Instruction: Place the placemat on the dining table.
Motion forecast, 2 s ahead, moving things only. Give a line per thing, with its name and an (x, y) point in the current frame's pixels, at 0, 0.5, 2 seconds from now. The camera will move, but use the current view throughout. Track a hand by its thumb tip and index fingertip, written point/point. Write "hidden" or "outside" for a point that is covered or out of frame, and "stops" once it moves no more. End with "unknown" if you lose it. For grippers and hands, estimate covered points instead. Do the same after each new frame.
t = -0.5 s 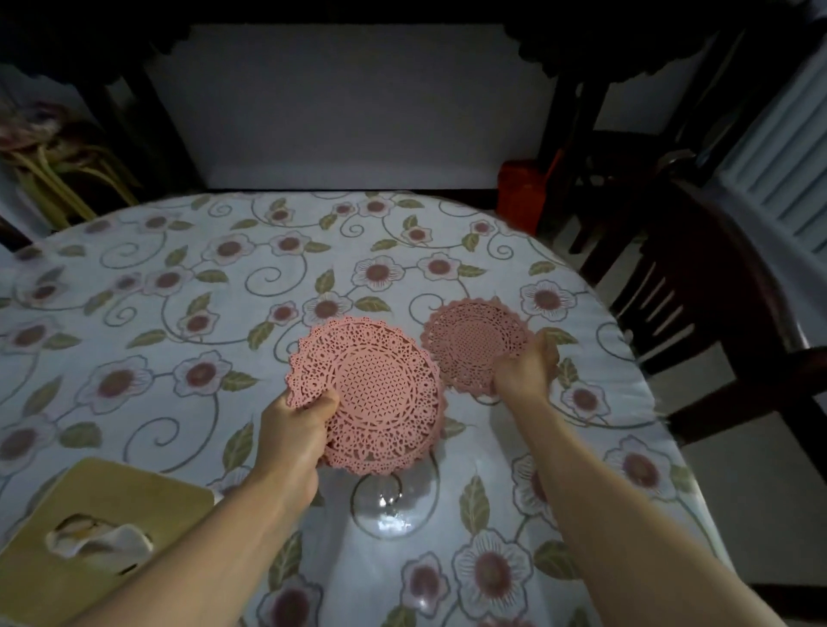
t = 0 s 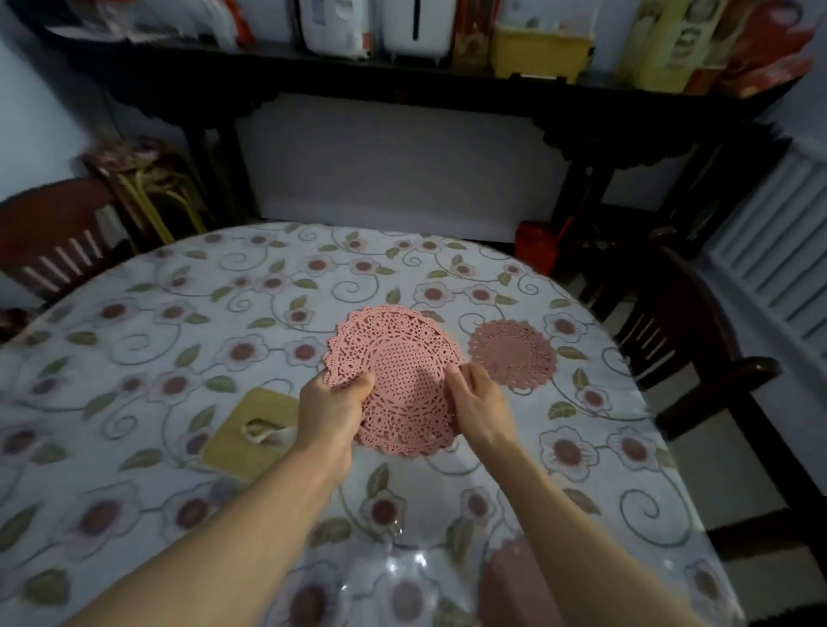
stack of pink lace placemats: (397, 379) outside outside
left hand: (375, 371)/(373, 369) outside outside
right hand: (448, 361)/(453, 386) outside outside

